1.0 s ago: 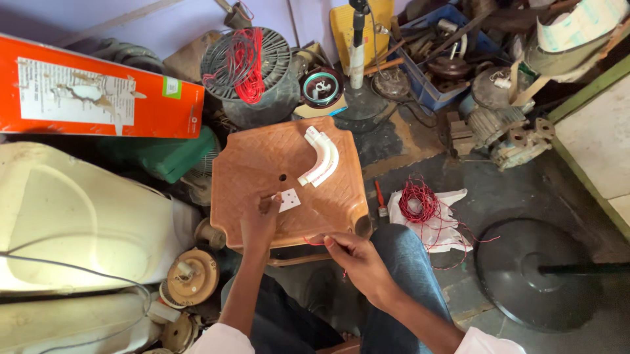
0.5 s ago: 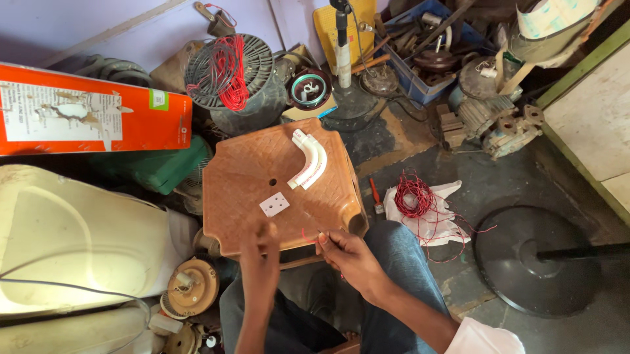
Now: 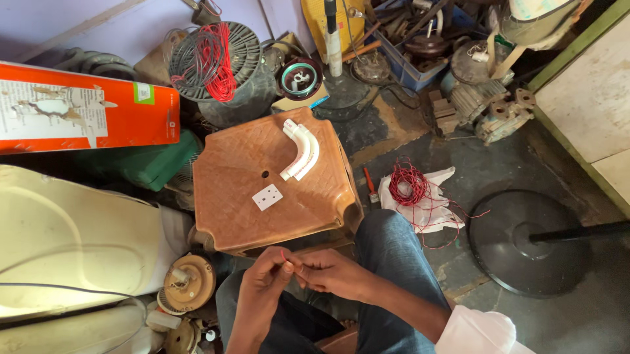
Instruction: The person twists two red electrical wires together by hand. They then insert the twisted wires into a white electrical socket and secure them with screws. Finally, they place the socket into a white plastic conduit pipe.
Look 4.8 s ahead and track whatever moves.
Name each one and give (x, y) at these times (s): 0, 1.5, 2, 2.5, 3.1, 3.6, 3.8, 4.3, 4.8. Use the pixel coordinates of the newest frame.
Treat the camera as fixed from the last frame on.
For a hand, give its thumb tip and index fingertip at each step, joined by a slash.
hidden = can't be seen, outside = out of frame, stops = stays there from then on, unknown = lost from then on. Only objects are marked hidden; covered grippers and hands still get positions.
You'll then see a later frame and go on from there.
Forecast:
white curved conduit pipe: (309, 149) (305, 149) (297, 152) (283, 248) (275, 263) (262, 277) (256, 275) (252, 277) (266, 274)
short twisted red wires: (293, 262) (268, 286) (259, 286) (249, 282) (255, 287) (256, 298) (249, 293) (252, 301) (253, 308)
left hand: (292, 261)/(299, 264) (264, 292)/(271, 295) (254, 294)/(266, 296) (242, 290)/(250, 287) (248, 297)/(252, 289) (255, 298)/(249, 282) (251, 296)/(252, 280) (255, 303)/(242, 268) (267, 303)/(269, 282)
right hand: (295, 267)/(288, 280) (311, 149)/(329, 138) (301, 154)/(322, 145) (315, 248)/(308, 228) (309, 260)/(304, 239) (302, 273)/(289, 253) (297, 273)/(282, 250) (292, 270)/(284, 256) (299, 267)/(291, 258)

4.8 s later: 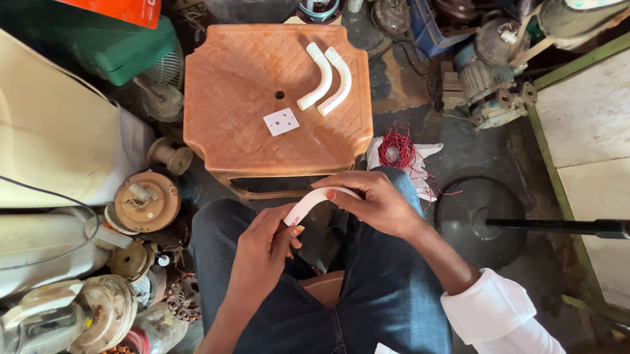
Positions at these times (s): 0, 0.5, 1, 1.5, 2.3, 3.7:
white curved conduit pipe: (319, 195) (265, 165) (266, 166) (246, 184) (252, 202) (236, 198)
short twisted red wires: (280, 231) (278, 237) (293, 231) (300, 227) (308, 223) (300, 221)
left hand: (295, 227)/(298, 206) (266, 211)/(272, 205) (277, 216)/(276, 197) (287, 218)/(280, 201) (276, 216)/(276, 203) (265, 216)/(263, 199)
right hand: (332, 196)/(321, 186) (288, 257)/(281, 237) (295, 245)/(290, 233) (297, 235)/(295, 228) (307, 227)/(285, 204) (307, 227)/(303, 216)

